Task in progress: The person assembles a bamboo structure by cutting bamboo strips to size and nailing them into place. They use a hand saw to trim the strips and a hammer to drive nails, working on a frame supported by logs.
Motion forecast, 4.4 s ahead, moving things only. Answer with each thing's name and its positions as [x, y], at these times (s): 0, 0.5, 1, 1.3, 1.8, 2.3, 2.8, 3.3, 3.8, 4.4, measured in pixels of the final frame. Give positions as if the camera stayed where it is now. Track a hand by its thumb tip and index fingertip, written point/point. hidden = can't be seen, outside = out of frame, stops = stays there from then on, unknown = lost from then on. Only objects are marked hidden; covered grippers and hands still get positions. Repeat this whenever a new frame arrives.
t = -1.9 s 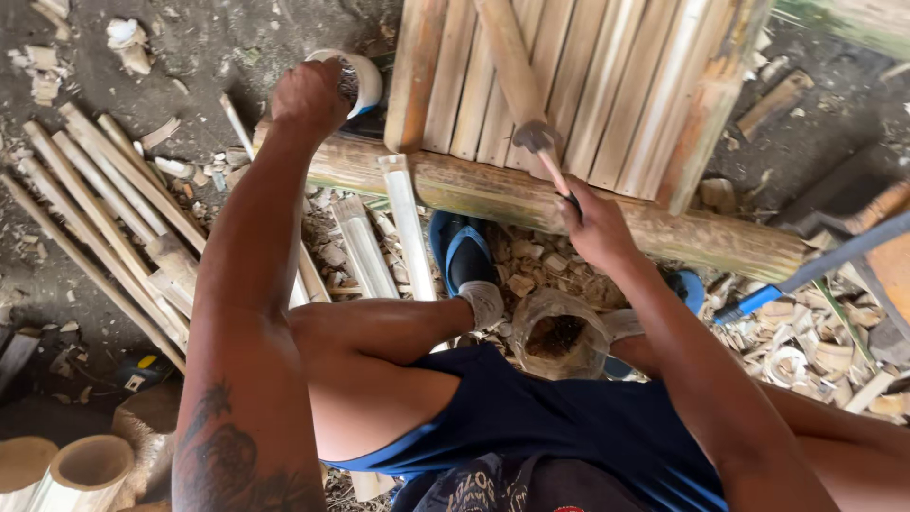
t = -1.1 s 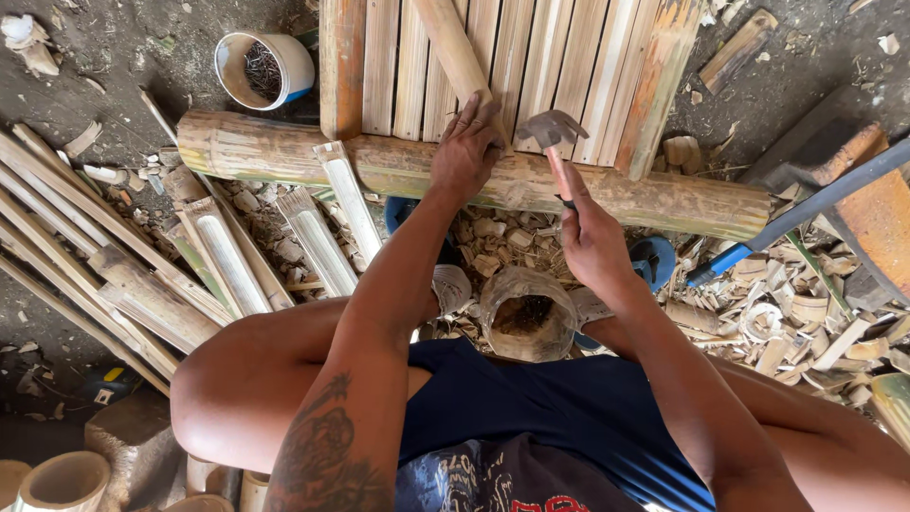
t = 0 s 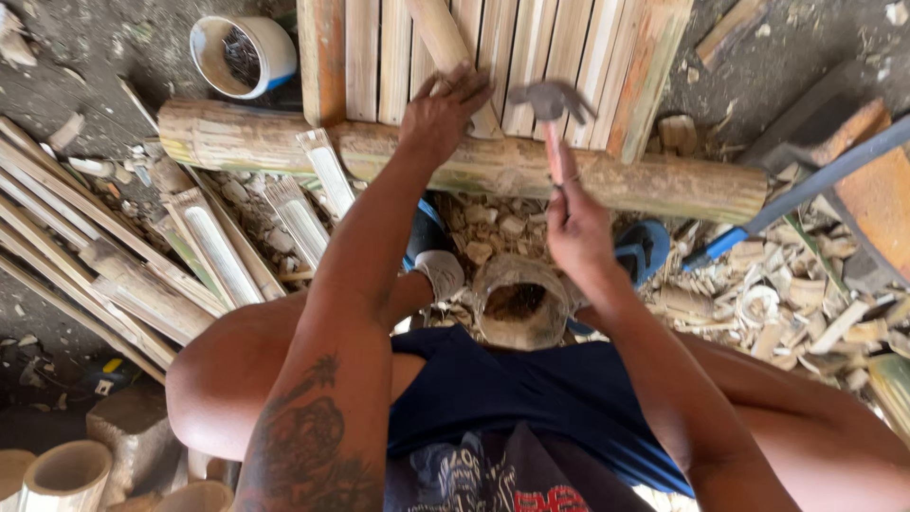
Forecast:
claw hammer: [557, 148] [538, 155] [526, 168] [526, 169] [500, 239] hidden hidden hidden hidden hidden
tan bamboo strip with dark mark: hidden hidden hidden hidden hidden hidden [231, 346] [221, 316] [257, 303] [359, 120]
split bamboo strip with white inner face: [216, 252] [216, 252] [216, 252] [216, 252] [216, 252] [216, 252] [181, 357] [199, 324] stops
left hand: [469, 132]/[494, 90] [463, 134]/[488, 91] [466, 131]/[492, 88] [457, 131]/[490, 96] [345, 81]/[336, 63] [227, 246]/[223, 240] [162, 363]/[121, 337] [260, 329]/[221, 313] [256, 282]/[247, 286] [364, 95]/[373, 85]
right hand: [553, 194]/[572, 144] [543, 197]/[548, 153] [531, 210]/[529, 170] [537, 207]/[533, 163] [534, 242]/[513, 222] [335, 238]/[321, 230] [290, 279]/[275, 272] [294, 275]/[279, 269] [315, 238]/[299, 231] [456, 186]/[457, 127]

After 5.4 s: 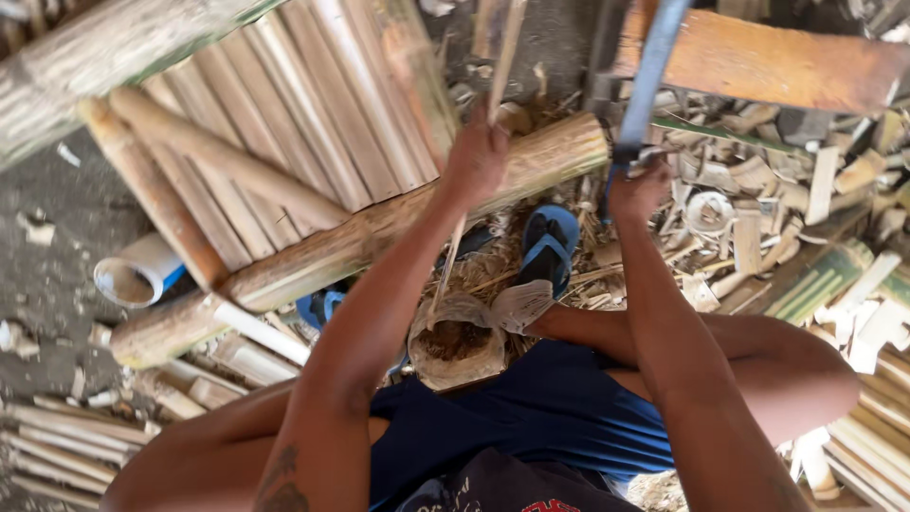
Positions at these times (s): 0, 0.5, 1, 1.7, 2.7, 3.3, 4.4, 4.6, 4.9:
machete with blue handle: [647, 85] [818, 49] [761, 44] [609, 67] [341, 143] [356, 139] [448, 200] [443, 196] [442, 195]
tan bamboo strip with dark mark: [486, 128] [618, 124] [618, 124] [461, 118] [307, 155] [317, 157] [325, 163] stops
left hand: [497, 125]/[482, 98] [605, 144]/[597, 126] [601, 146]/[593, 129] [453, 96]/[431, 65] [320, 168]/[342, 148] [328, 167]/[342, 139] stops
right hand: [627, 161]/[645, 153] [760, 111]/[784, 91] [718, 121]/[736, 107] [574, 166]/[579, 154] [413, 215]/[419, 203] [418, 214]/[422, 204] [497, 197]/[505, 187] [497, 191]/[505, 182] [495, 189]/[505, 181]

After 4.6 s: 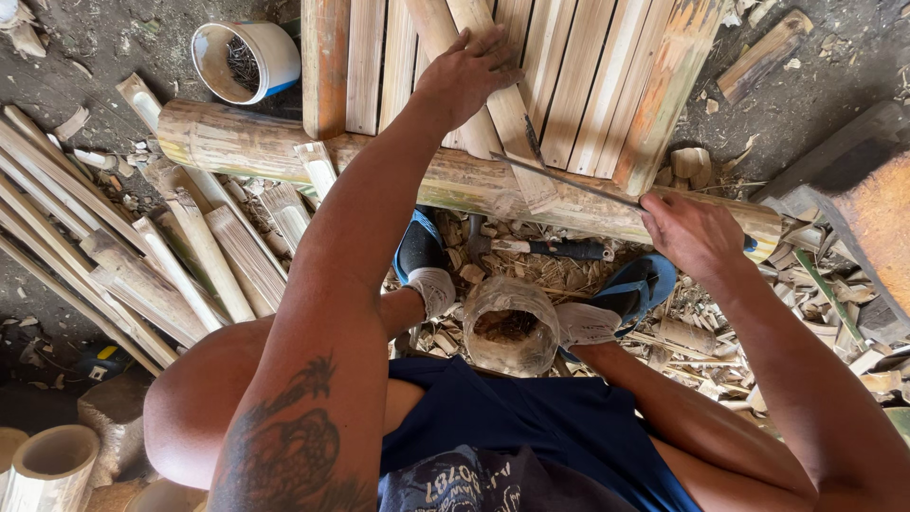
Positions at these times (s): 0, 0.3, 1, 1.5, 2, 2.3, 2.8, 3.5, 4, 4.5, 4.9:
machete with blue handle: [600, 193] [598, 191] [599, 187] [840, 170] outside outside outside outside outside outside [802, 241]
tan bamboo strip with dark mark: [498, 88] [496, 89] [495, 85] [551, 63] [826, 221] [826, 219] [788, 218] [822, 212] [852, 227] [669, 103] [465, 49]
left hand: [489, 83]/[519, 70] [489, 83]/[517, 71] [485, 84]/[516, 71] [549, 116]/[586, 85] [822, 236]/[802, 213] [812, 236]/[785, 221] [741, 226]/[748, 209] [764, 237]/[761, 210] [775, 245]/[794, 215] [662, 108]/[655, 85] [459, 38]/[445, 22]
right hand: [645, 215]/[657, 212] [642, 211]/[655, 210] [647, 202]/[646, 200] [800, 260]/[841, 254] [885, 271]/outside outside [871, 244]/[894, 244] [861, 248]/[890, 246] [859, 257]/[893, 257] [782, 249]/[836, 234] [517, 157]/[529, 133]

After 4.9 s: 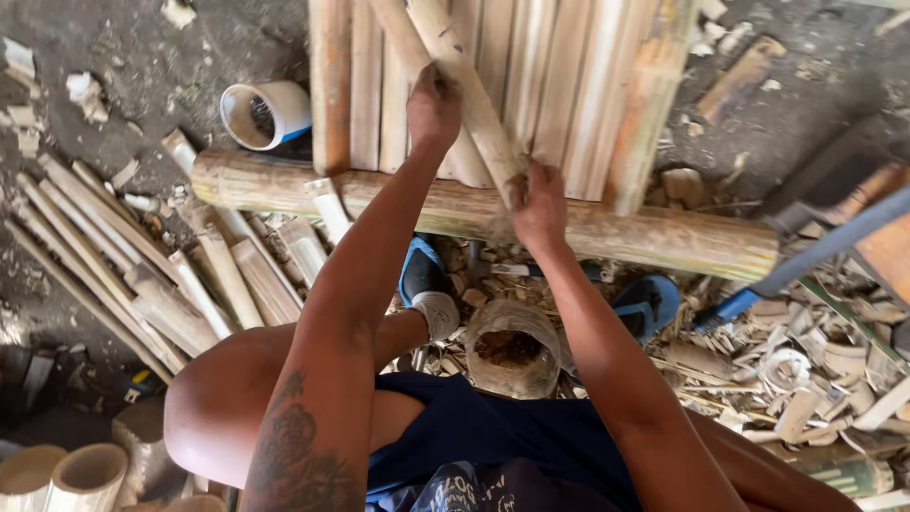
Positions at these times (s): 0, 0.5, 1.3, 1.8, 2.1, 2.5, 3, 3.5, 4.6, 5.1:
tan bamboo strip with dark mark: [462, 85] [484, 76] [490, 80] [497, 86] [496, 87] [492, 83] [606, 64] [501, 75] [493, 78] [488, 68]
left hand: [457, 77]/[445, 63] [484, 105]/[461, 25] [484, 114]/[473, 37] [488, 110]/[497, 32] [487, 110]/[494, 36] [487, 109]/[493, 34] [589, 65]/outside [442, 8]/[442, 19] [488, 93]/[477, 15] [480, 98]/[473, 28]
right hand: [514, 180]/[525, 157] [506, 172]/[528, 145] [513, 169]/[529, 143] [516, 169]/[533, 143] [517, 171]/[531, 142] [514, 171]/[529, 143] [557, 155]/[568, 147] [520, 162]/[541, 140] [513, 167]/[531, 142] [512, 168]/[527, 142]

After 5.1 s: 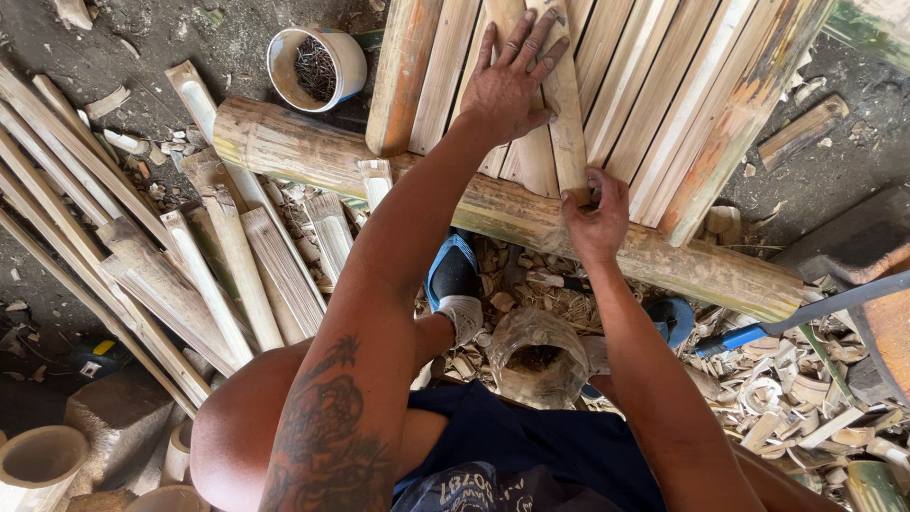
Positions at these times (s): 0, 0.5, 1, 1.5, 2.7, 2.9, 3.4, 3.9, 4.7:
claw hammer: [549, 280] [548, 284] [548, 287] [548, 290] [658, 228] [645, 232] [642, 225] [634, 231] [614, 244]
left hand: [550, 117]/[561, 42] [318, 71]/[313, 52] [309, 94]/[305, 71] [482, 135]/[493, 124] [581, 205]/[575, 207] [581, 207]/[577, 207] [576, 207]/[593, 166] [577, 196]/[599, 166] [549, 195]/[597, 165]
right hand: [566, 196]/[588, 174] [417, 166]/[419, 150] [428, 160]/[427, 156] [550, 287]/[557, 290] [640, 262]/[670, 219] [631, 262]/[655, 215] [632, 263]/[645, 209] [626, 257]/[645, 216] [611, 271]/[623, 233]

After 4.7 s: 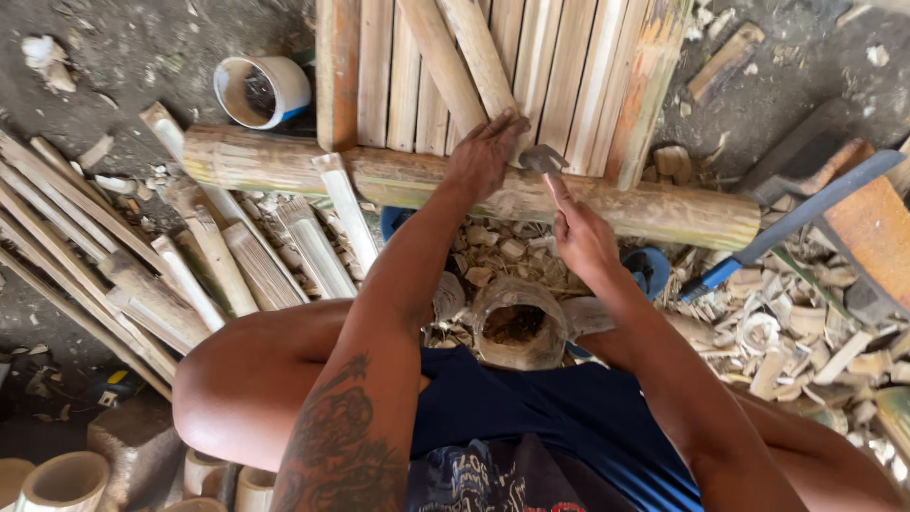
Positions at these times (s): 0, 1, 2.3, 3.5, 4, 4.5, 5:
claw hammer: [556, 186] [392, 108] outside outside outside outside outside
tan bamboo strip with dark mark: [481, 54] [478, 18] [478, 18] [478, 18] [471, 6] stops
left hand: [491, 154]/[529, 117] [262, 78]/[258, 79] outside unknown
right hand: [561, 216]/[559, 173] [396, 136]/[398, 99] outside outside outside outside outside

